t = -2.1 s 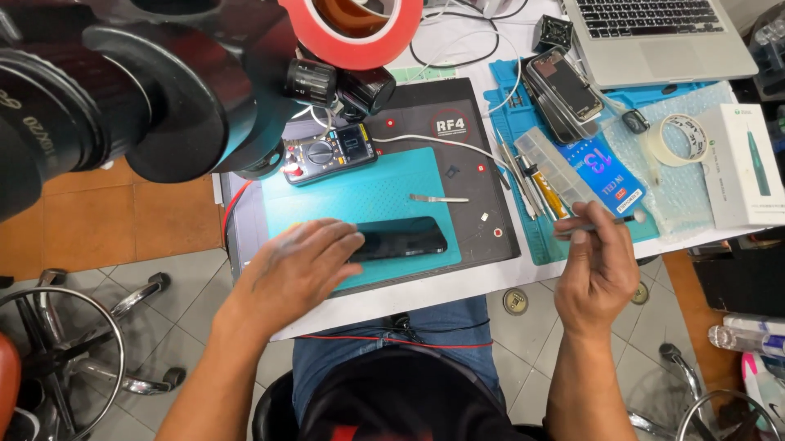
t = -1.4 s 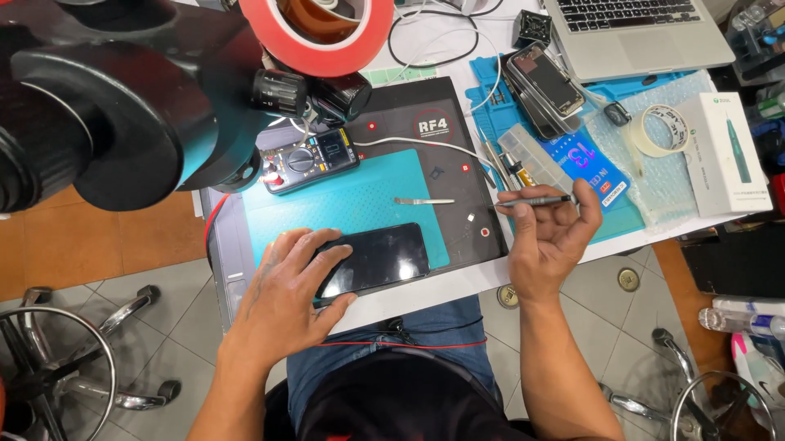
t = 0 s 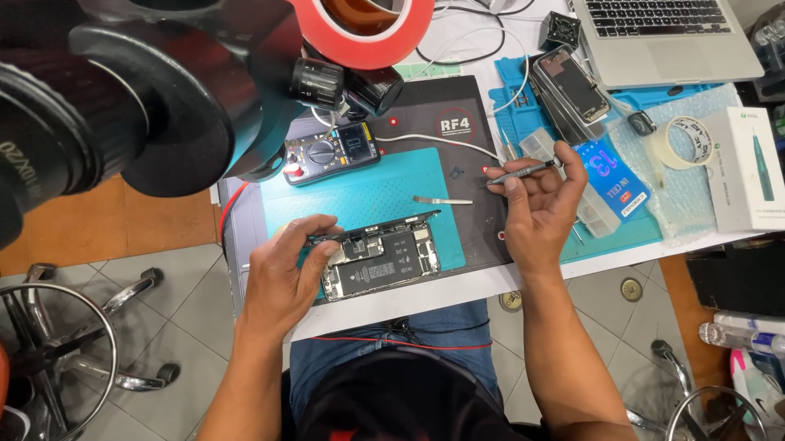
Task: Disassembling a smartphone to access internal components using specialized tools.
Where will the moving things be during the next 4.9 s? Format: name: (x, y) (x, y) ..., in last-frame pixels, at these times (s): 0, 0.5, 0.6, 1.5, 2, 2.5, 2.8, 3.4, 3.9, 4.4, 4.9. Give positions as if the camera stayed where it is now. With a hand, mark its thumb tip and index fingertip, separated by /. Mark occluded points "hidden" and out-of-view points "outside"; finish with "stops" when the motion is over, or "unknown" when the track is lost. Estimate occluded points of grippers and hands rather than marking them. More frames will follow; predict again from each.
gray precision screwdriver: (520, 173) (530, 175) (547, 183) (510, 204) (502, 209) (398, 241) (387, 242) (408, 252) (396, 252) (396, 248) (473, 235)
left hand: (335, 242)/(334, 219) (325, 240)/(332, 218) (325, 239)/(333, 218) (321, 240)/(332, 221) (321, 240)/(331, 221) (314, 237)/(326, 217) (313, 237)/(325, 217) (315, 234)/(328, 214) (315, 235)/(329, 215) (313, 236)/(325, 215) (323, 237)/(326, 205)
right hand: (514, 177)/(561, 141) (524, 179)/(588, 149) (541, 186)/(589, 159) (498, 222)/(496, 216) (489, 227)/(488, 223) (407, 261)/(412, 274) (396, 260)/(403, 274) (406, 267)/(410, 277) (395, 275)/(383, 265) (395, 273)/(379, 261) (466, 246)/(464, 213)

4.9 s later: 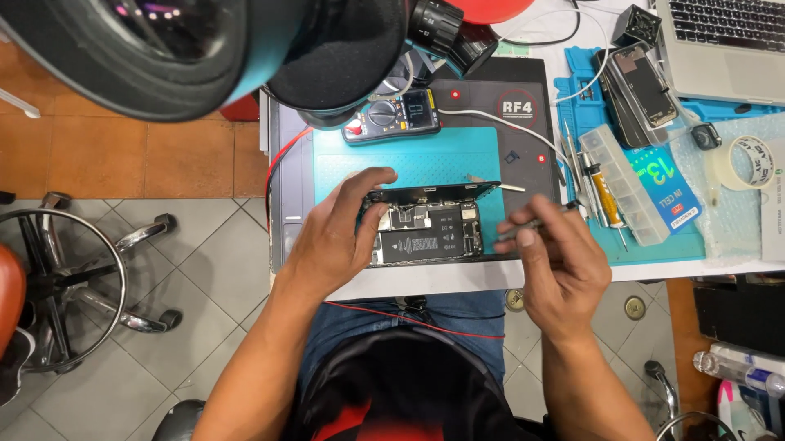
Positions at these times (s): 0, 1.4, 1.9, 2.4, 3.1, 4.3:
gray precision screwdriver: (537, 222) (462, 217) (470, 215) (458, 217) stops
left hand: (382, 201)/(394, 168) (398, 226)/(398, 225) (389, 217)/(393, 220) stops
right hand: (526, 232)/(534, 198) (454, 224)/(506, 195) (460, 221)/(515, 195) (450, 224)/(503, 197) (448, 223)/(498, 194) (447, 223)/(501, 190)

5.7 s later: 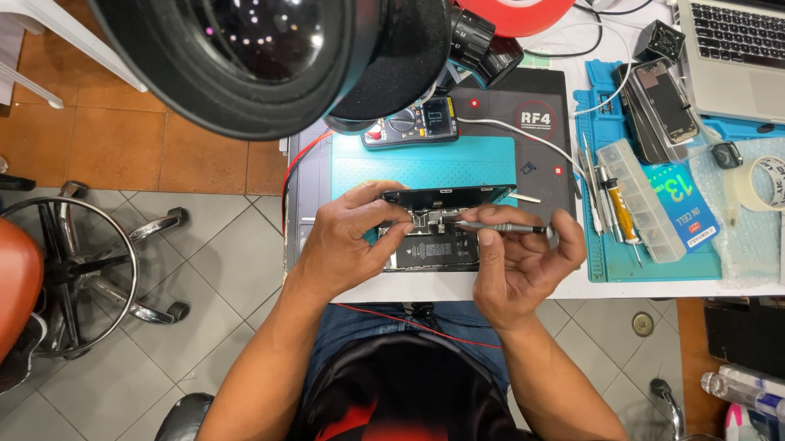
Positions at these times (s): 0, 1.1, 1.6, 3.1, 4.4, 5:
gray precision screwdriver: (500, 228) (478, 217) (478, 217) (486, 235) (477, 226) (473, 228)
right hand: (488, 232)/(554, 209) (471, 225)/(503, 193) (473, 225)/(506, 192) (457, 226)/(478, 202) (470, 231)/(502, 205) (468, 233)/(499, 209)

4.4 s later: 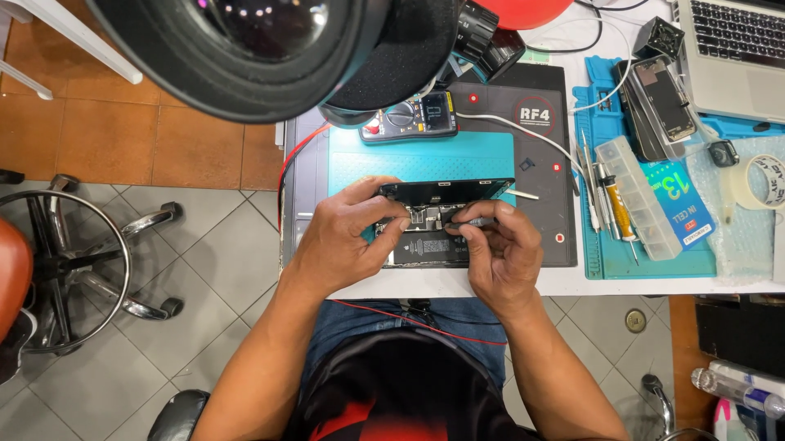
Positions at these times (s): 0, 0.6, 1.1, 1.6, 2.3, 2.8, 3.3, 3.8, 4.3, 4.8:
gray precision screwdriver: (476, 223) (472, 225) (474, 226) (465, 235) (463, 231) (463, 230) (486, 231) (484, 224) (470, 226) (467, 228)
left hand: (403, 219)/(413, 216) (404, 222)/(411, 218) (404, 225)/(410, 219) (403, 225)/(407, 222) (400, 225)/(405, 222) (399, 225)/(404, 222) (390, 228)/(405, 218) (381, 226)/(401, 220) stops
right hand: (469, 227)/(501, 202) (467, 230)/(499, 206) (468, 231)/(498, 208) (457, 239)/(505, 223) (455, 235)/(500, 222) (454, 235)/(498, 220) (474, 236)/(522, 218) (476, 232)/(510, 205) (455, 232)/(479, 210) (448, 233)/(471, 211)

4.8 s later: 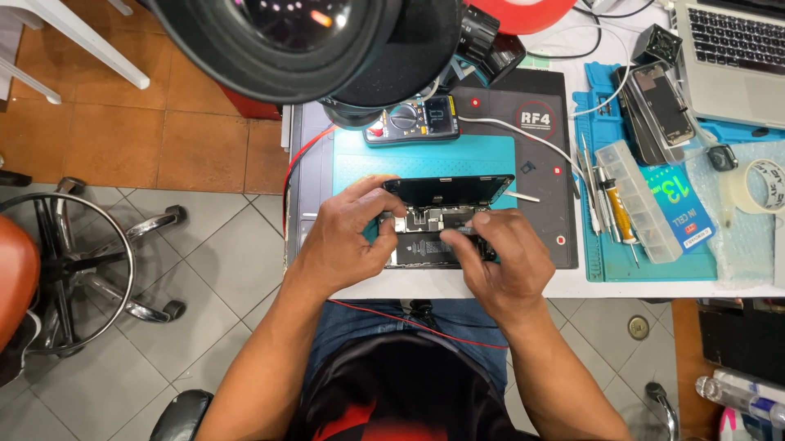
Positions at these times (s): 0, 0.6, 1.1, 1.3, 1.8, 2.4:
gray precision screwdriver: (469, 228) (457, 230) (619, 190) (520, 122) (481, 125) (516, 160)
digital multimeter with leads: (412, 120) (412, 120) (412, 120) (412, 120) (416, 134) (442, 171)
left hand: (387, 223)/(403, 218) (391, 224)/(403, 222) (394, 232)/(404, 225) (395, 233)/(404, 225) (397, 236)/(405, 228) (399, 214)/(403, 203)
right hand: (450, 233)/(473, 211) (444, 234)/(453, 225) (584, 191)/(650, 164) (506, 140)/(495, 113) (445, 169)/(453, 113) (509, 188)/(482, 149)

